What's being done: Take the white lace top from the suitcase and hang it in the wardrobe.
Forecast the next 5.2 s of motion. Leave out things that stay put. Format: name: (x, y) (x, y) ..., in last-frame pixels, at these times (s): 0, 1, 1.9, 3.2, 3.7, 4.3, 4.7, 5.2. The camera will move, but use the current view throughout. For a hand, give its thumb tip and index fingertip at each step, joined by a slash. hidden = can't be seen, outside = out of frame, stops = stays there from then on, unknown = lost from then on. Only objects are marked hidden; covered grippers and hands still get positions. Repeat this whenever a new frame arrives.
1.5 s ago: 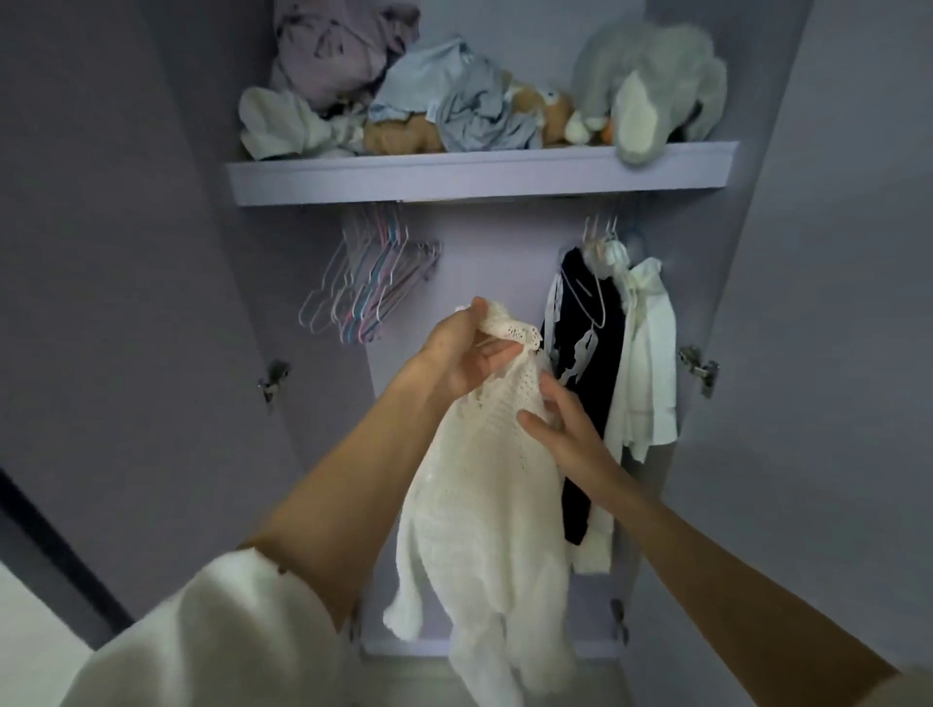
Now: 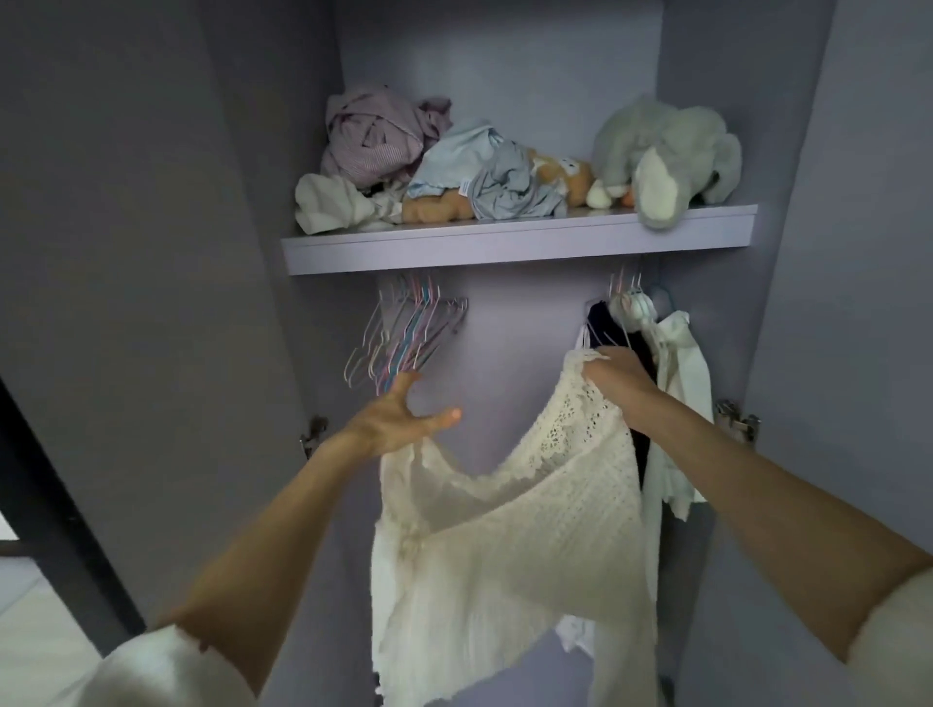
white lace top: (518, 547) (518, 523) (391, 450) (436, 473) (508, 517) (488, 487) (464, 499) (459, 507)
white wire hanger: hidden hidden hidden (510, 350) (522, 387) (503, 367) (500, 373) (557, 390)
left hand: (461, 411)/(426, 379) (381, 413)/(378, 406) (376, 385)/(391, 378) (424, 395)/(434, 401) (488, 427)/(505, 430) (495, 396)/(497, 413) (487, 411)/(493, 411) (473, 415)/(472, 413)
right hand: (590, 375)/(583, 380) (641, 411)/(621, 396) (420, 356)/(410, 348) (520, 442)/(519, 444) (560, 501)/(560, 504) (533, 457)/(530, 441) (520, 397)/(511, 422) (539, 410)/(538, 409)

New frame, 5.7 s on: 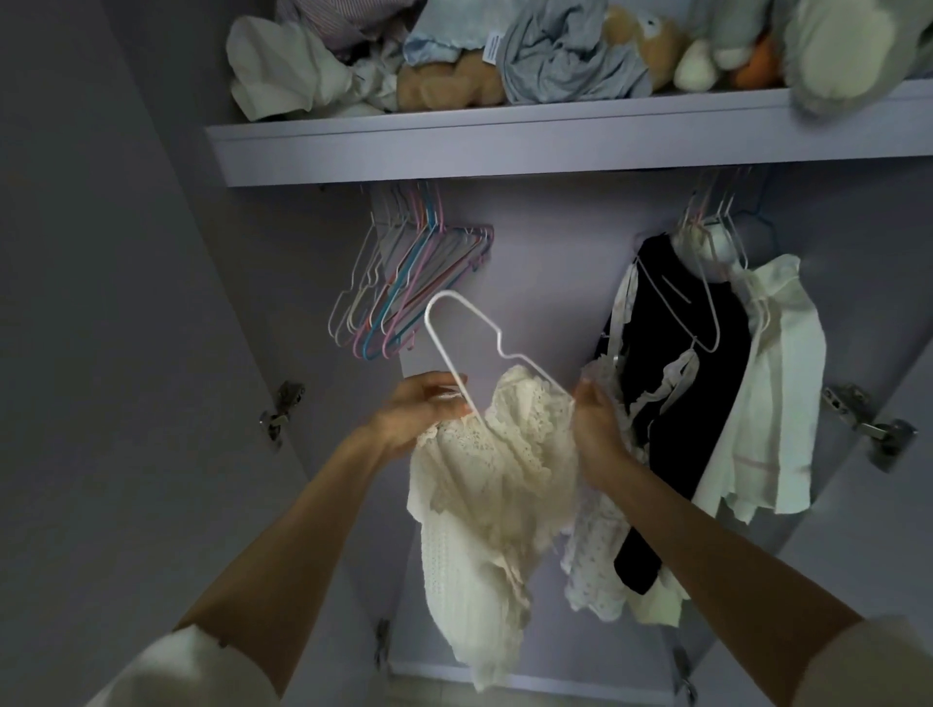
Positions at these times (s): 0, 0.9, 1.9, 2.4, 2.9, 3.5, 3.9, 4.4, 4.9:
white lace top: (485, 510) (492, 523) (483, 541) (418, 534) (420, 537) (429, 533) (498, 535) (537, 527) (527, 518)
white wire hanger: (525, 401) (581, 440) (518, 420) (529, 416) (504, 362) (465, 339) (481, 405) (526, 410) (512, 391)
left hand: (475, 407)/(474, 383) (420, 393)/(432, 401) (435, 408)/(437, 391) (433, 401)/(444, 379) (409, 387)/(419, 372) (391, 369)/(400, 378) (417, 427)/(428, 414) (464, 405)/(473, 400) (448, 404)/(463, 389)
right hand: (582, 381)/(565, 387) (583, 392)/(586, 417) (600, 385)/(592, 419) (670, 445)/(664, 430) (481, 506)/(499, 466) (538, 525)/(542, 535) (636, 455)/(629, 444) (686, 405)/(687, 413) (598, 397)/(598, 402)

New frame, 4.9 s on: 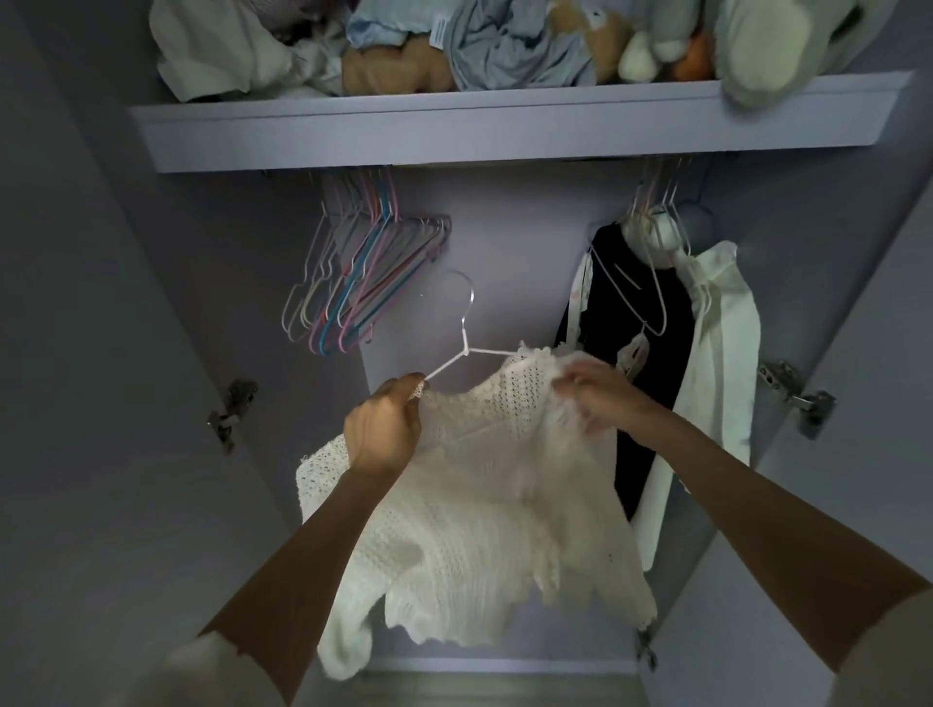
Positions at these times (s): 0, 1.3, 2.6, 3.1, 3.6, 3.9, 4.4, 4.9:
white lace top: (488, 503) (486, 524) (472, 528) (453, 508) (484, 497) (532, 423) (584, 354) (593, 354)
white wire hanger: (469, 379) (445, 403) (443, 406) (434, 401) (489, 348) (530, 278) (599, 218) (620, 224)
left hand: (406, 395)/(421, 380) (415, 380)/(422, 393) (423, 383)/(431, 382) (415, 375)/(423, 374) (432, 363)/(419, 328) (456, 267)/(443, 222) (521, 215)/(527, 135) (507, 231)/(523, 149)
right hand: (553, 381)/(553, 387) (624, 401)/(612, 414) (566, 399)/(564, 404) (558, 416)/(564, 412) (584, 381)/(591, 402) (582, 311)/(589, 339) (626, 247)/(629, 270) (643, 274)/(655, 255)

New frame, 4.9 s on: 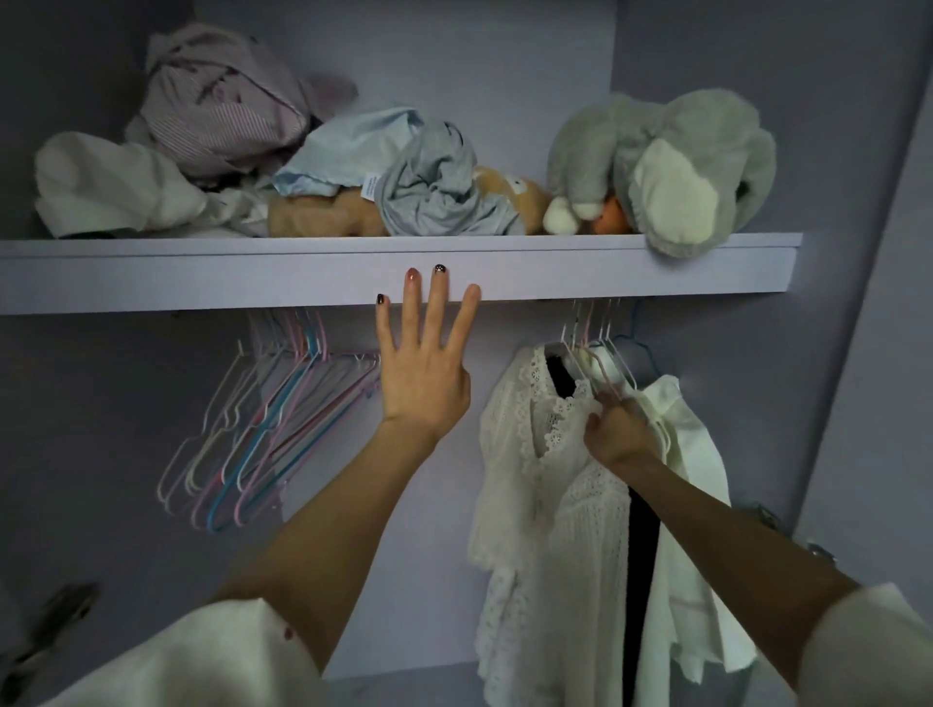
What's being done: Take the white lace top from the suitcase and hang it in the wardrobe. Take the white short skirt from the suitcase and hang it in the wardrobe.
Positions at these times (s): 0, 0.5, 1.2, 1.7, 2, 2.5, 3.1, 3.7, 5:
white lace top: (554, 510) (549, 478) stops
left hand: (445, 374)/(457, 291) (401, 618)/(391, 530) unknown
right hand: (596, 415)/(603, 392) (527, 628)/(514, 584) unknown

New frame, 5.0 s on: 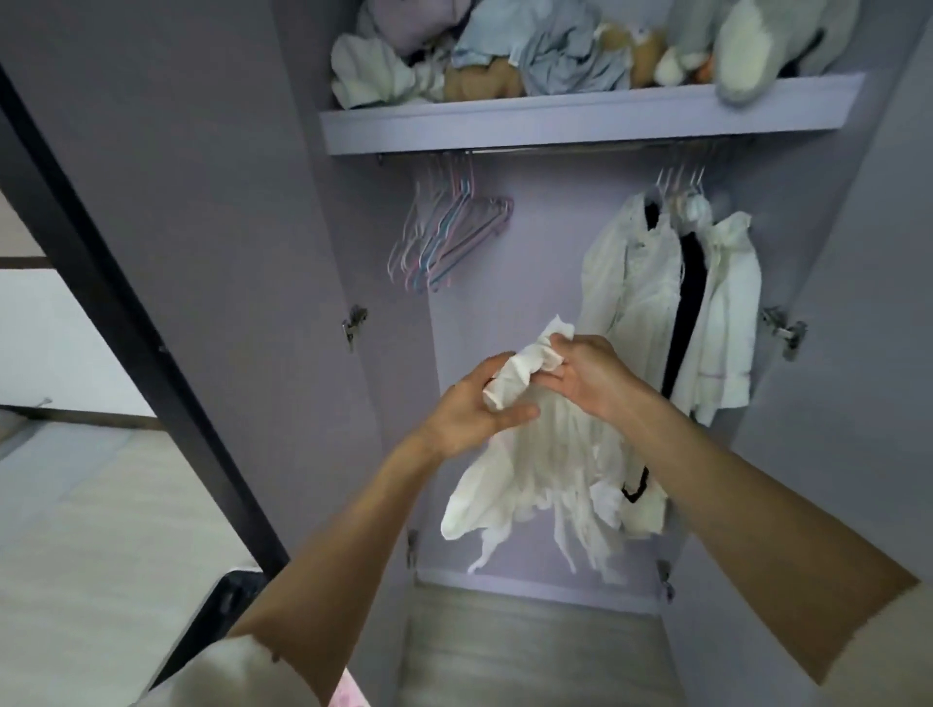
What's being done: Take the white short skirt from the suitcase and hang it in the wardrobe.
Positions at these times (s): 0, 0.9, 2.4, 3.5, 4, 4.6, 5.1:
white ruffled short skirt: (536, 459) (453, 389) (383, 330) (406, 332) (429, 337) (431, 386) (446, 397)
white wire hanger: hidden hidden (449, 216) (504, 216) (484, 232) (508, 321) (502, 368)
pink hanger: (464, 241) (464, 241) (461, 212) (499, 202) (497, 218) stops
left hand: (532, 403)/(517, 361) (410, 249)/(424, 272) (373, 238)/(362, 254) (405, 243)/(396, 259) (437, 271)/(418, 275) (432, 322)/(430, 323) (431, 349)/(435, 349)
right hand: (544, 338)/(534, 346) (527, 363)/(519, 366) (439, 247)/(440, 250) (503, 224)/(501, 230) (483, 260)/(482, 273) (497, 365)/(495, 361) (503, 358)/(504, 388)

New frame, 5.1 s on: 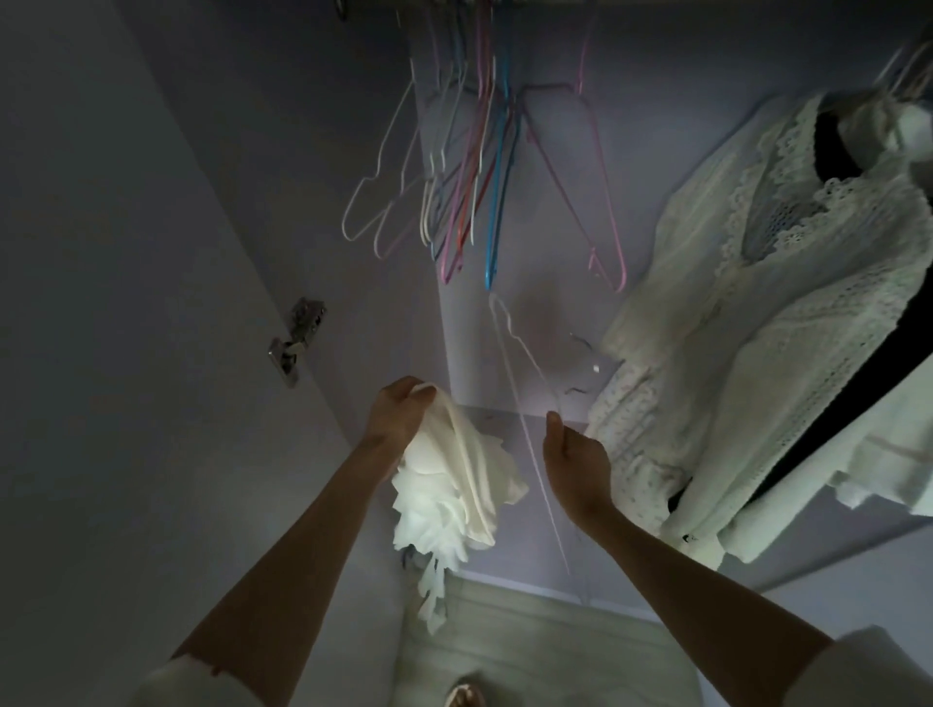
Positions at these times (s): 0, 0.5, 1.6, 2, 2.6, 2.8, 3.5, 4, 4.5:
white ruffled short skirt: (449, 488) (423, 507) (420, 462) (421, 470) (437, 448) (426, 436) (465, 404) (475, 465) (423, 403)
white wire hanger: (545, 430) (537, 462) (495, 302) (479, 303) (474, 272) (465, 290) (515, 328) (530, 352) (491, 316)
left hand: (428, 390)/(433, 397) (406, 388)/(413, 399) (404, 324)/(406, 338) (380, 328)/(386, 347) (408, 315)/(412, 324) (392, 294)/(402, 303) (347, 318)/(361, 311) (421, 343)/(423, 341) (397, 241)/(405, 247)
right hand: (548, 413)/(548, 468) (600, 432)/(583, 436) (581, 288)/(566, 309) (557, 292)/(550, 308) (557, 278)/(548, 291) (540, 304)/(535, 314) (596, 283)/(587, 308) (614, 313)/(607, 336) (559, 324)/(553, 344)

